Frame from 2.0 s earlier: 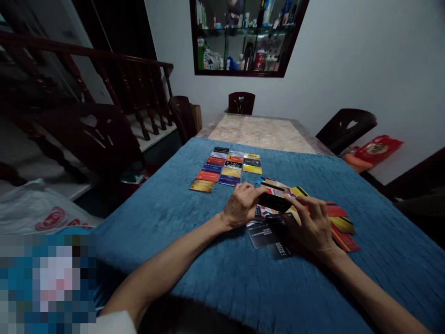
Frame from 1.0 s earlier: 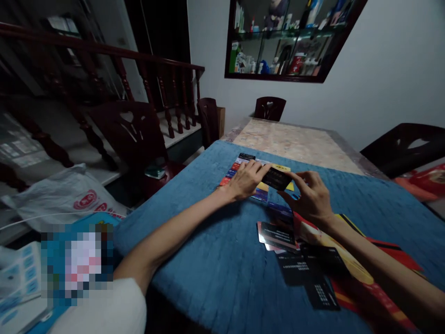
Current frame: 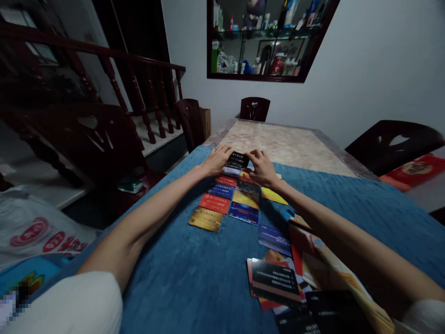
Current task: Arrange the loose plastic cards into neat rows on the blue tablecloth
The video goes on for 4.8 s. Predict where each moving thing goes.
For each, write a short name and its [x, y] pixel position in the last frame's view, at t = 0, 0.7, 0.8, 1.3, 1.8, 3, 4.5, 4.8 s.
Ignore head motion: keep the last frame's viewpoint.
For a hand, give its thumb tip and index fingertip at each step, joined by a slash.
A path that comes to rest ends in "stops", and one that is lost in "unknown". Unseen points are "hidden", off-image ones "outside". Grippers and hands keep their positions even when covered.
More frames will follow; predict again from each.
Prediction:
glossy red card: hidden hidden hidden hidden hidden hidden [281, 295] [290, 314]
pile of assorted plastic cards: [309, 283] [309, 283] [309, 283] [309, 283] [309, 283] [317, 274] [304, 302] [303, 300]
left hand: [223, 164]/[235, 152] [224, 163]/[231, 160] [224, 163]/[231, 160] [224, 165]/[230, 163] [223, 162]/[230, 159] [337, 234]/[319, 227] [276, 272]/[261, 259] [289, 277]/[282, 260]
right hand: [244, 168]/[242, 155] [240, 167]/[237, 161] [241, 167]/[237, 162] [241, 169]/[236, 165] [243, 168]/[238, 160] [350, 245]/[348, 233] [326, 328]/[302, 258] outside/[303, 268]

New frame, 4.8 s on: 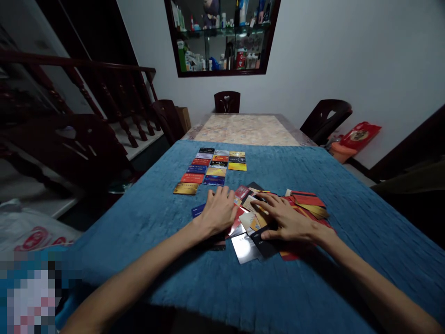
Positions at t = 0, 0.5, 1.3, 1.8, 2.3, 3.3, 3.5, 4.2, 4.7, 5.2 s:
glossy red card: [237, 224] [235, 230] [232, 241] [231, 236] stops
left hand: [237, 206]/[235, 200] [250, 217]/[249, 216] [246, 222]/[246, 212] [241, 220]/[240, 211] [240, 219]/[238, 209] [228, 206]/[240, 198] [232, 208]/[241, 201] [232, 206]/[240, 205] [229, 202]/[239, 200] [227, 200]/[237, 197]
right hand: [259, 238]/[249, 203] [260, 226]/[254, 204] [254, 210]/[248, 202] [249, 213]/[246, 203] [239, 215]/[235, 205] [250, 208]/[252, 197] [250, 209]/[252, 195] [251, 213]/[247, 195] [254, 211]/[250, 194] [254, 211]/[249, 192]

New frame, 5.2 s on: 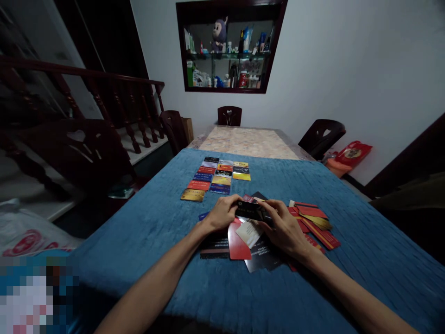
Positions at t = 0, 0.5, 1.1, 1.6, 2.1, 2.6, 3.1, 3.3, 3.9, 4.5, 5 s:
black card with gold design: [250, 211] [252, 207] [252, 204] [249, 183] [246, 174] [246, 179] [246, 180] [246, 180] [247, 180] [246, 185] [246, 185]
left hand: [235, 207]/[245, 205] [236, 210]/[245, 197] [238, 211]/[249, 197] [234, 191]/[240, 185] [235, 182]/[238, 178] [234, 186]/[238, 183] [234, 186]/[238, 184] [235, 186]/[238, 184] [236, 185]/[237, 184] [243, 183]/[245, 183] [248, 199]/[252, 198]
right hand: [261, 219]/[258, 200] [263, 215]/[259, 197] [263, 215]/[258, 197] [254, 194]/[251, 182] [250, 184]/[248, 176] [249, 189]/[247, 183] [248, 189]/[247, 183] [248, 188]/[247, 184] [248, 188]/[247, 183] [251, 178]/[248, 176] [263, 198]/[258, 198]

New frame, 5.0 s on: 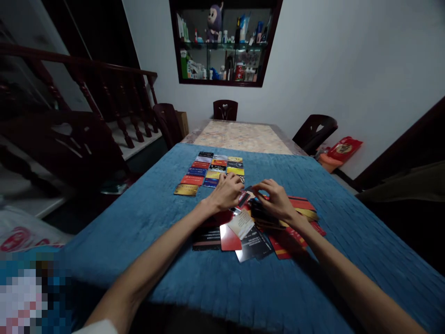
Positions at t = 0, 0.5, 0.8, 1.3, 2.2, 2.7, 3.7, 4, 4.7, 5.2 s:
black and gold card with beige back: [241, 225] [243, 225] [242, 226] [238, 221] [238, 209] [237, 206] [237, 201] [236, 200] [239, 197] [239, 184]
left hand: [240, 193]/[244, 192] [245, 227]/[244, 214] [241, 228]/[238, 217] [236, 222]/[236, 212] [225, 211]/[234, 214] [222, 208]/[236, 203] [223, 200]/[231, 199] [224, 201]/[232, 197] [226, 202]/[234, 187] [227, 190]/[235, 178]
right hand: [255, 192]/[250, 192] [250, 225]/[238, 215] [250, 230]/[236, 216] [244, 228]/[236, 214] [248, 208]/[239, 205] [250, 207]/[242, 198] [246, 207]/[243, 194] [247, 206]/[243, 193] [246, 204]/[243, 189] [246, 192]/[243, 178]

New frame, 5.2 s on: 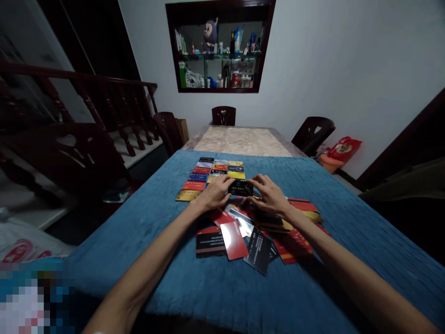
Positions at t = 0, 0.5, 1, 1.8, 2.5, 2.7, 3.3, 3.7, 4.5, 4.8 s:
black and gold card with beige back: [241, 188] [239, 176] [239, 180] [240, 181] [240, 182] [239, 182] stops
left hand: [229, 194]/[236, 182] [229, 181]/[236, 174] [228, 184]/[233, 180] [230, 186]/[233, 181] [231, 186]/[232, 182] [230, 185]/[232, 184] [234, 181]/[235, 183] [225, 199]/[228, 199] [215, 211]/[220, 213] [217, 215]/[221, 218]
right hand: [248, 196]/[244, 182] [246, 184]/[244, 174] [244, 185]/[242, 179] [243, 187]/[243, 184] [244, 186]/[243, 184] [244, 187]/[243, 184] [244, 183]/[240, 181] [238, 183]/[233, 185] [239, 233]/[220, 233] [244, 235]/[223, 231]

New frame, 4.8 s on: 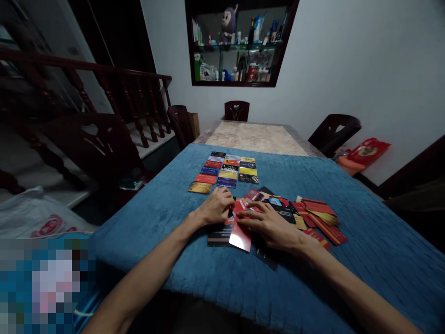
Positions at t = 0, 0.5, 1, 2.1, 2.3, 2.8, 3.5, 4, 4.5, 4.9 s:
glossy red card: [241, 232] [239, 222] [239, 220] [240, 202] [241, 203] [241, 204] [241, 207] [242, 207] [241, 200] [240, 197]
left hand: [228, 207]/[232, 211] [242, 229]/[238, 217] [240, 230]/[240, 216] [226, 200]/[236, 199] [226, 200]/[237, 198] [227, 202]/[234, 202] [227, 207]/[231, 209] [228, 206]/[234, 206] [228, 199]/[235, 198] [227, 196]/[235, 189]
right hand: [255, 229]/[234, 223] [247, 229]/[242, 218] [246, 228]/[243, 216] [257, 203]/[248, 198] [257, 203]/[248, 196] [255, 206]/[246, 200] [255, 211]/[246, 201] [253, 210]/[246, 201] [253, 208]/[247, 193] [254, 203]/[247, 189]

